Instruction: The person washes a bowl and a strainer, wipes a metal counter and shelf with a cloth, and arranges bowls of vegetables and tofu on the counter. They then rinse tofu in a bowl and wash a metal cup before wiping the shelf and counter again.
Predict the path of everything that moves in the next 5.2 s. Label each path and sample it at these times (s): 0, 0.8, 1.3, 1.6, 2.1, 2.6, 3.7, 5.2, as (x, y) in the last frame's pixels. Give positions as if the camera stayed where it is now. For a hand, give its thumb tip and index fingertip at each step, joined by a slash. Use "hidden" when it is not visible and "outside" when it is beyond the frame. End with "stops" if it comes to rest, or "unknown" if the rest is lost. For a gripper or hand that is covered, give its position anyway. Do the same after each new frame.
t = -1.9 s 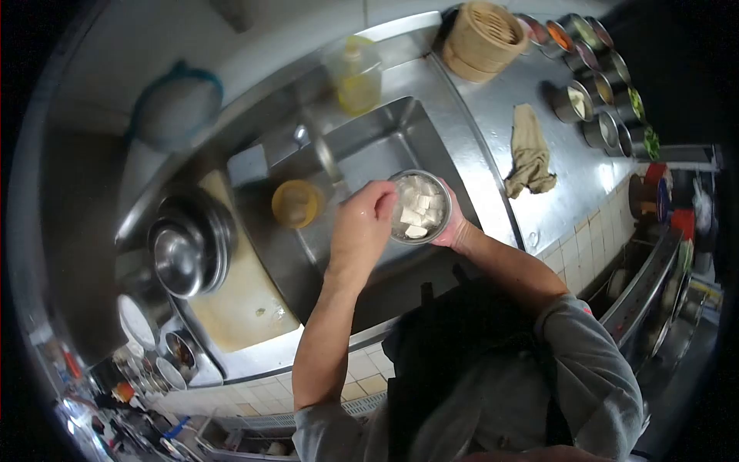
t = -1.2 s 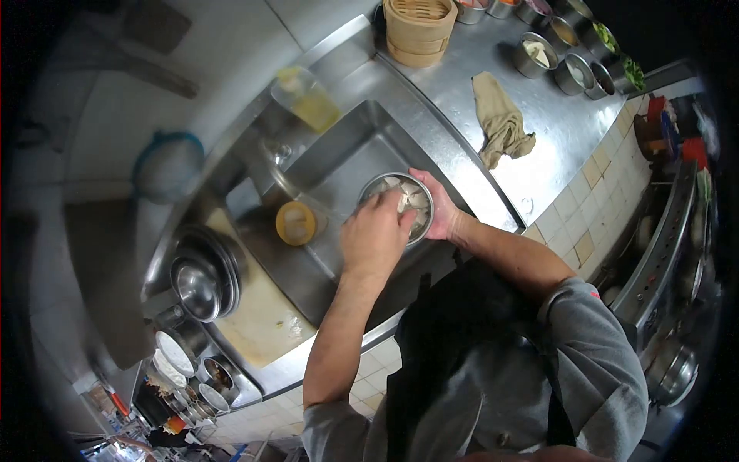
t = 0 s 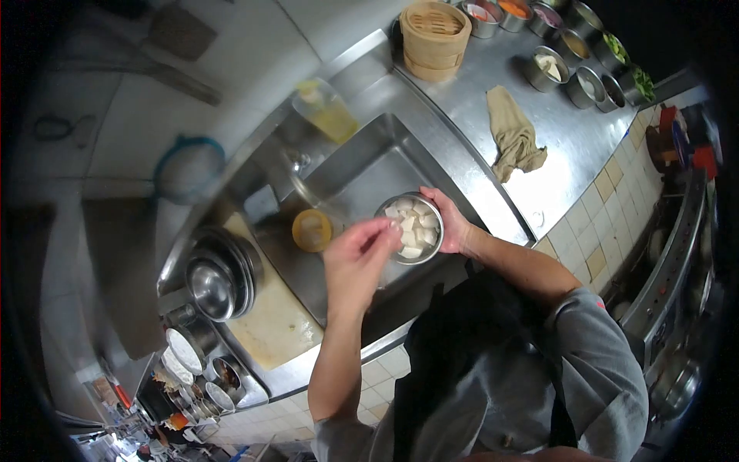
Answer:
steel cup of tofu cubes: (410, 228) (411, 217) (417, 210) (413, 213) (432, 198) (440, 194) (389, 190) (412, 176)
small white tofu piece: (394, 224) (340, 380) (345, 281) hidden hidden hidden hidden hidden
left hand: (393, 232)/(392, 223) (327, 377)/(349, 380) (336, 285)/(343, 278) (332, 398)/(350, 394) (337, 271)/(339, 267) (352, 202)/(353, 201) (365, 185)/(361, 172) (397, 180)/(400, 171)
right hand: (421, 188)/(396, 203) (421, 180)/(392, 196) (429, 178)/(402, 187) (422, 180)/(395, 191) (446, 173)/(419, 178) (461, 167)/(430, 169) (412, 162)/(382, 172) (425, 143)/(413, 150)

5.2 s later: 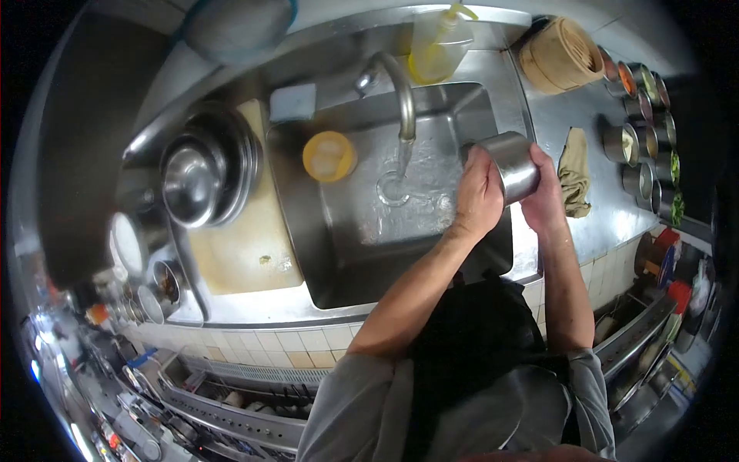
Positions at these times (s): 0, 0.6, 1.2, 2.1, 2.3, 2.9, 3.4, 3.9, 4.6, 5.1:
steel cup of tofu cubes: (506, 167) (521, 164) (491, 191) (499, 199) (496, 198) (496, 197) (485, 195) (443, 196) (424, 189) (494, 221)
left hand: (493, 163)/(497, 155) (526, 181)/(515, 151) (470, 162)/(479, 151) (399, 116)/(396, 110) (419, 135)/(418, 129) (388, 136)/(386, 125) (439, 157)/(437, 155) (446, 154)/(447, 150) (423, 152)/(423, 150) (366, 95)/(372, 96)
right hand: (539, 147)/(515, 143) (550, 143)/(537, 121) (529, 181)/(498, 163) (531, 182)/(503, 167) (531, 183)/(501, 166) (529, 182)/(499, 166) (522, 174)/(487, 162) (474, 164)/(438, 166) (455, 158)/(420, 161) (526, 194)/(489, 191)

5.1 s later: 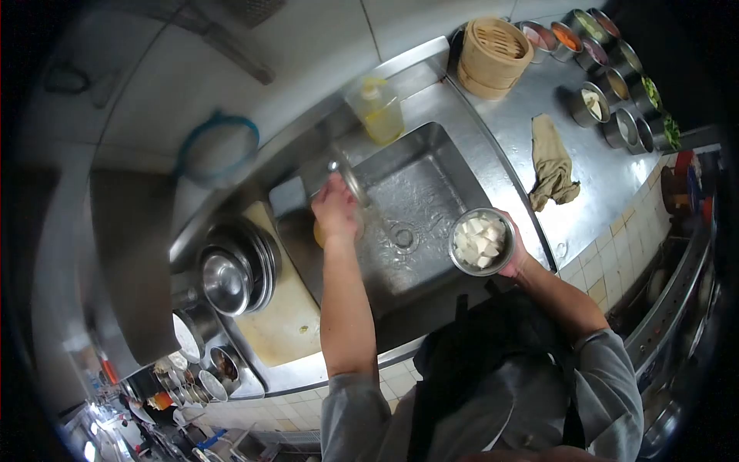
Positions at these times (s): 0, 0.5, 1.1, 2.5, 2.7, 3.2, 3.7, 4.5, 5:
steel cup of tofu cubes: (482, 241) (505, 239) (511, 243) (602, 143) stops
beige cleaning cloth: (552, 165) (552, 165) (552, 165) (540, 135) (542, 103) (499, 172) (544, 259) (582, 206) (628, 197)
curved steel faucet spout: (348, 174) (332, 203) (330, 174) stops
left hand: (335, 178)/(341, 176) (345, 190)/(349, 193) (505, 281)/(505, 263) (558, 138)/(549, 118) (564, 122)/(556, 102) (505, 167)/(502, 149) (541, 277)/(544, 259) (524, 214)/(514, 207) (478, 328)/(467, 319)
right hand: (499, 207)/(464, 219) (539, 219)/(524, 232) (534, 215)/(502, 220) (623, 248)/(609, 247) (625, 254)/(611, 253) (626, 253)/(612, 254) (607, 241)/(595, 245) (595, 230)/(596, 210) (629, 208)/(629, 190)

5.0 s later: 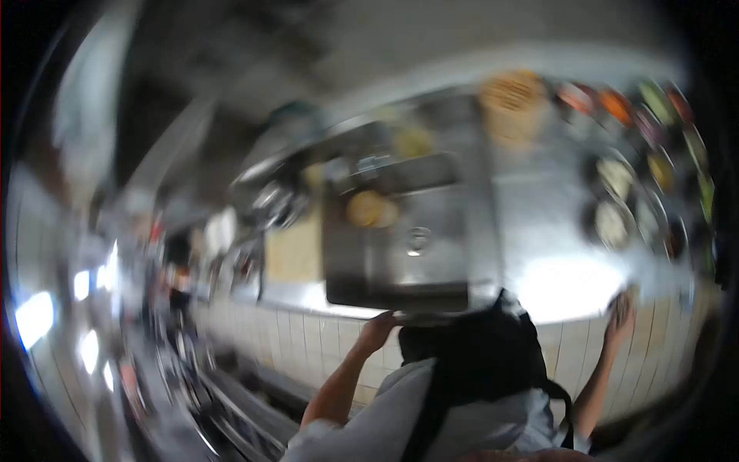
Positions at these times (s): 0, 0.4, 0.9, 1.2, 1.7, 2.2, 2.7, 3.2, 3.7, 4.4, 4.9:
beige cleaning cloth: (624, 301) (476, 298) (296, 291) (232, 267) (201, 220) (168, 234) (158, 220) (175, 175) (198, 188) (347, 245) (388, 255)
left hand: (396, 320)/(397, 312) (363, 316)/(371, 303) (284, 292)/(299, 282) (223, 271)/(225, 266) (188, 223)/(185, 222) (160, 235)/(160, 238) (156, 220)/(157, 223) (167, 186)/(169, 177) (183, 217)/(187, 200) (329, 251)/(334, 229) (365, 247)/(373, 239)
right hand: (619, 313)/(627, 294) (471, 310)/(472, 287) (280, 313)/(269, 286) (281, 284)/(275, 257) (202, 226)/(201, 195) (241, 184)/(247, 166) (237, 182)/(246, 166) (199, 201)/(205, 193) (207, 225)/(217, 208) (343, 235)/(339, 230) (383, 244)/(384, 245)

